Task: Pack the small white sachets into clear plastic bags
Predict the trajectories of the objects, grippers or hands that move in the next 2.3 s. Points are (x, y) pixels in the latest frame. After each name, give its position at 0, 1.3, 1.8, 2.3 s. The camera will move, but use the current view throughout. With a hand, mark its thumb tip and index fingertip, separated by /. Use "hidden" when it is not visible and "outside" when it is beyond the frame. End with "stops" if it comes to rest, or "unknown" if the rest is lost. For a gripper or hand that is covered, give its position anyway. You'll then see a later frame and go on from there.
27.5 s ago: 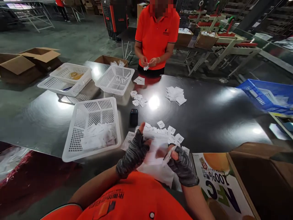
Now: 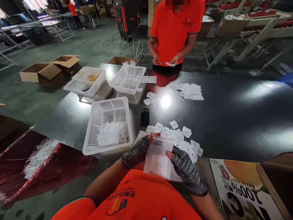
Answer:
translucent plastic bag: (158, 157) (163, 153) (166, 161) (168, 170)
right hand: (167, 149)/(160, 142) outside unknown

